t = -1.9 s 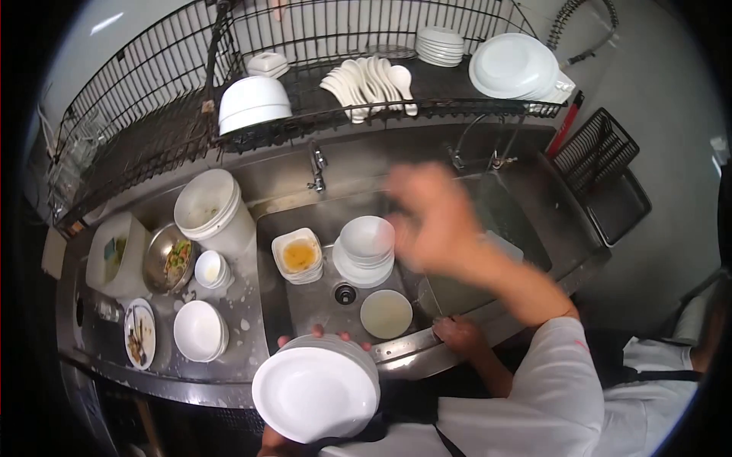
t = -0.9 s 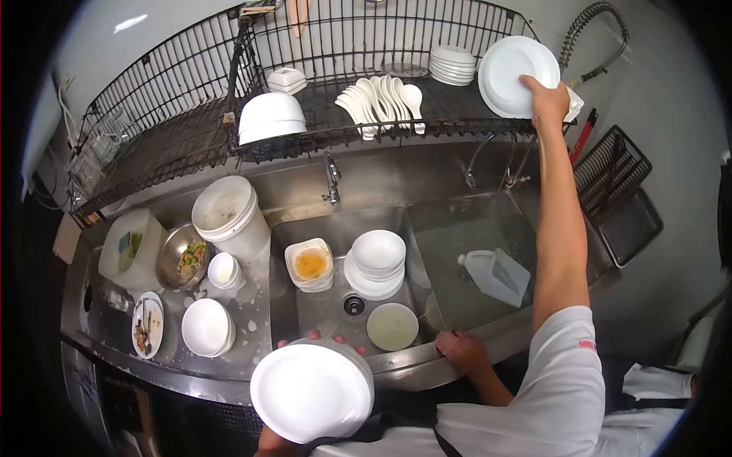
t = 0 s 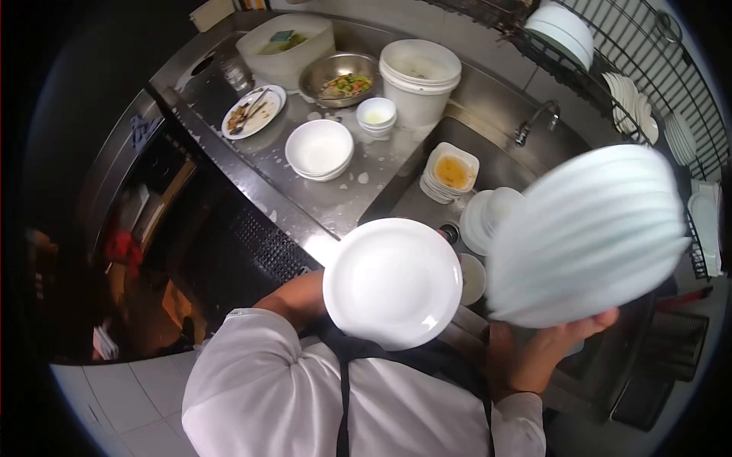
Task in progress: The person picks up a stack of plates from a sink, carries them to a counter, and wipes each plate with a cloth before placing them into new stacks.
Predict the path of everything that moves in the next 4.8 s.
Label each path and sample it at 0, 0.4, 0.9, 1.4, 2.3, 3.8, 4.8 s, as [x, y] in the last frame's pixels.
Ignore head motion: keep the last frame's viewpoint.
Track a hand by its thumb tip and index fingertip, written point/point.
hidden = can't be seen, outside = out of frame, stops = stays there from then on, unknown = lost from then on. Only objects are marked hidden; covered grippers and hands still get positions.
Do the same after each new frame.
tall stack of white plates: [392, 283] [363, 264] [314, 306] [208, 288] [130, 228] [119, 171] [120, 171]
short stack of white plates: [589, 234] [409, 310] [305, 312] [200, 291] [130, 229] [117, 171] [119, 169]
left hand: [400, 223]/[430, 231] [348, 237]/[375, 238] [279, 264]/[296, 258] [190, 266]/[197, 257] [128, 216]/[130, 209] [113, 156]/[114, 155] [115, 157]/[116, 156]
right hand: [600, 312]/[612, 262] [449, 331]/[457, 308] [344, 334]/[343, 339] [214, 297]/[209, 298] [123, 196]/[129, 198] [121, 158]/[130, 162] [121, 159]/[129, 163]

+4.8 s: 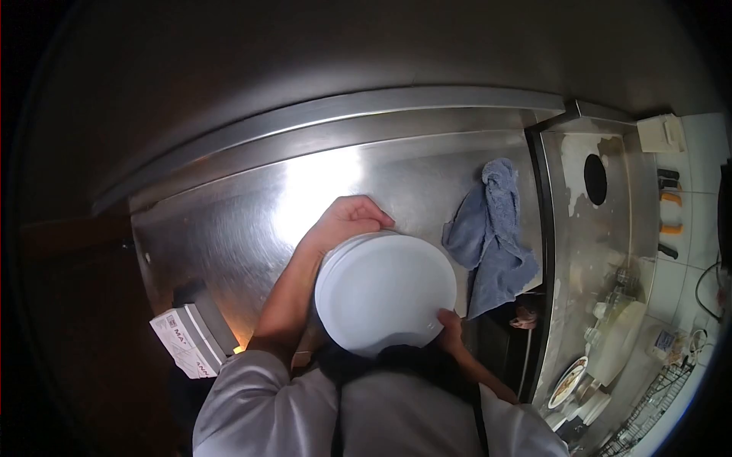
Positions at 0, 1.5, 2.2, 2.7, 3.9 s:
tall stack of white plates: [385, 292] [450, 232] stops
blue-grey cloth: [492, 240] [497, 231] [486, 187] [478, 242] [513, 176]
left hand: [378, 222]/[384, 221] [432, 242]/[396, 193] [431, 238]/[398, 191] [426, 234]/[395, 192] [450, 270]/[416, 208]
right hand: [434, 315]/[425, 292] [471, 254]/[461, 220] [459, 199]/[460, 157] [485, 216]/[483, 186] [515, 210]/[534, 166]

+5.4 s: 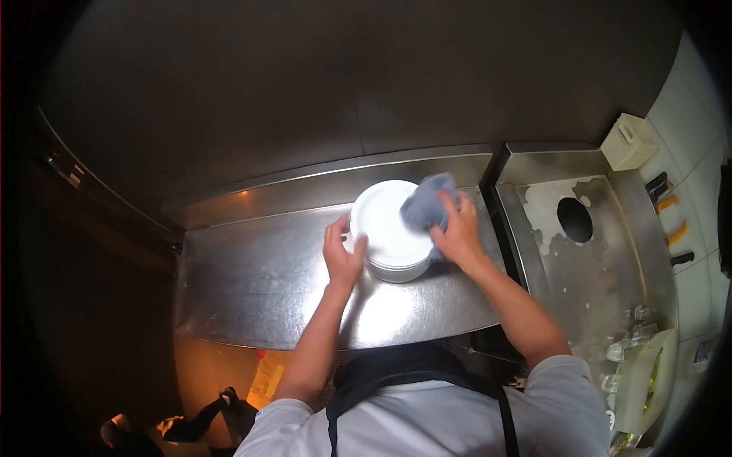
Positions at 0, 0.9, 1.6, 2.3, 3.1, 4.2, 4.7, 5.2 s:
blue-grey cloth: [430, 206] hidden [447, 189] [348, 299] [364, 231] [360, 231] [434, 212] [457, 199]
white plate: [395, 223] [454, 204] [370, 183] [278, 256] stops
white plate: hidden hidden hidden [394, 222] [394, 222] [394, 222] [390, 225] [405, 209]
left hand: [373, 236]/[346, 217] [418, 178]/[415, 183] [321, 198]/[329, 197] [259, 266]/[262, 270] [395, 277]/[389, 268] [403, 266]/[365, 232] [358, 217]/[346, 214] [381, 188]/[373, 194]
right hand: [429, 231]/[438, 197] [457, 214]/[449, 192] [417, 190]/[423, 180] [339, 316]/[340, 288] [382, 245]/[356, 219] [373, 247]/[357, 221] [429, 219]/[445, 194] [456, 201]/[461, 183]

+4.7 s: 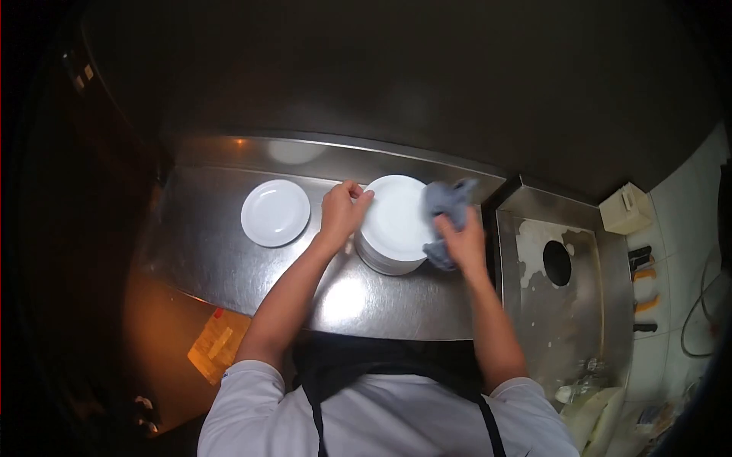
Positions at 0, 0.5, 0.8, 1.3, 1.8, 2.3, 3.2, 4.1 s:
blue-grey cloth: [446, 217] [471, 211] [466, 235] [437, 229] [455, 186] [394, 244] [414, 249] [394, 191]
white plate: [399, 217] [419, 205] [432, 180] [382, 162] [373, 174] [256, 210] [274, 205] [279, 203]
left hand: [371, 200]/[359, 193] [407, 179]/[394, 182] [409, 162]/[410, 170] [350, 156]/[349, 162] [321, 165]/[325, 157] [234, 226]/[231, 220] [264, 227]/[249, 231] [406, 260]/[348, 202]
right hand: [441, 222]/[461, 204] [470, 212]/[478, 198] [465, 223]/[456, 205] [430, 218]/[428, 197] [424, 184]/[422, 176] [377, 258]/[384, 237] [397, 262]/[403, 244] [391, 207]/[401, 179]

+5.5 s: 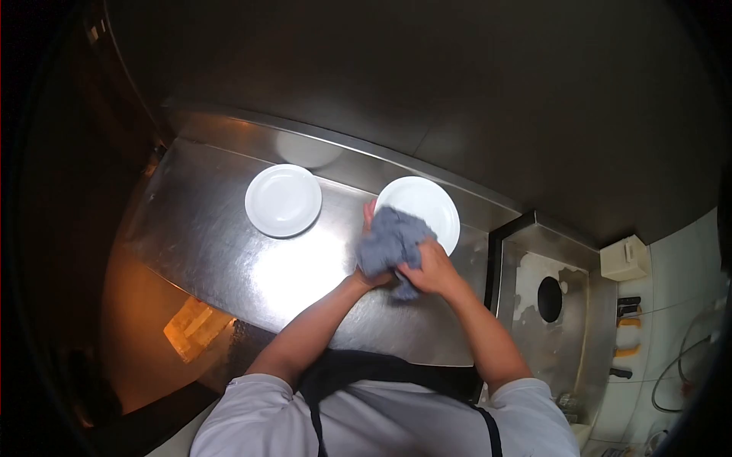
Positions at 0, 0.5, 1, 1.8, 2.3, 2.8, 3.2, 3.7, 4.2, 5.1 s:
blue-grey cloth: [392, 244] [462, 238] [466, 239] [470, 263] [517, 285] [519, 251] [404, 254] [388, 289] [478, 247] [418, 197]
white plate: [417, 217] [417, 217] [426, 226] [437, 230] [469, 269] [477, 225] [384, 181] [262, 213] [283, 198] [283, 198]
left hand: [417, 259]/[388, 207] [398, 203]/[382, 192] [413, 186]/[404, 177] [444, 194]/[425, 178] [470, 226]/[467, 230] [446, 220]/[434, 215] [331, 186]/[334, 179] [242, 227]/[236, 226] [300, 223]/[267, 210] [424, 271]/[379, 216]
right hand: [400, 263]/[398, 238] [446, 244]/[456, 233] [451, 243]/[463, 234] [467, 262]/[472, 249] [499, 288]/[506, 265] [503, 250]/[520, 237] [379, 255]/[391, 232] [372, 300]/[381, 272] [449, 258]/[463, 239] [403, 224]/[407, 199]

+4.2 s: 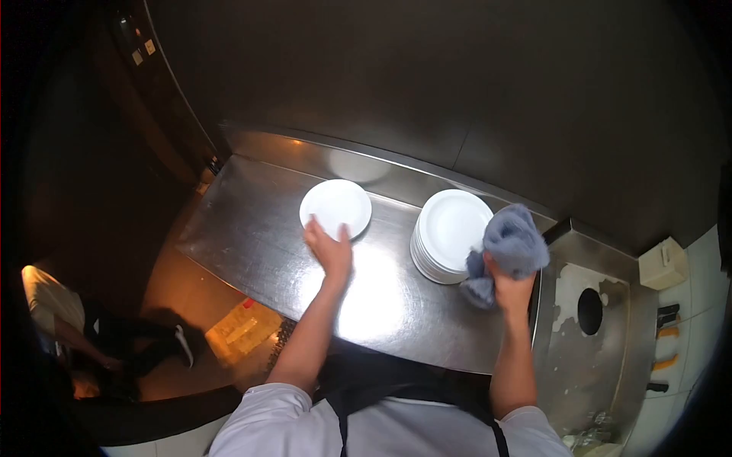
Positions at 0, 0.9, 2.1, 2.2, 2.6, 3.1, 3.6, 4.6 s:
blue-grey cloth: [508, 248] [456, 207] [540, 195] [517, 288] [527, 280] [477, 243] [388, 304] [458, 300]
white plate: [456, 231] [456, 231] [518, 242] [486, 213] [486, 236] [437, 223] [334, 208] [335, 210]
left hand: [349, 231]/[319, 220] [462, 276]/[420, 225] [482, 206]/[480, 204] [458, 194]/[458, 195] [452, 202]/[451, 203] [409, 196]/[416, 191] [313, 220]/[310, 217] [320, 223]/[296, 229]
right hand: [482, 259]/[495, 242] [442, 233]/[446, 210] [530, 241]/[531, 219] [501, 258]/[531, 225] [488, 253]/[493, 232] [485, 237]/[493, 221] [385, 305]/[394, 279] [469, 301]/[474, 285]

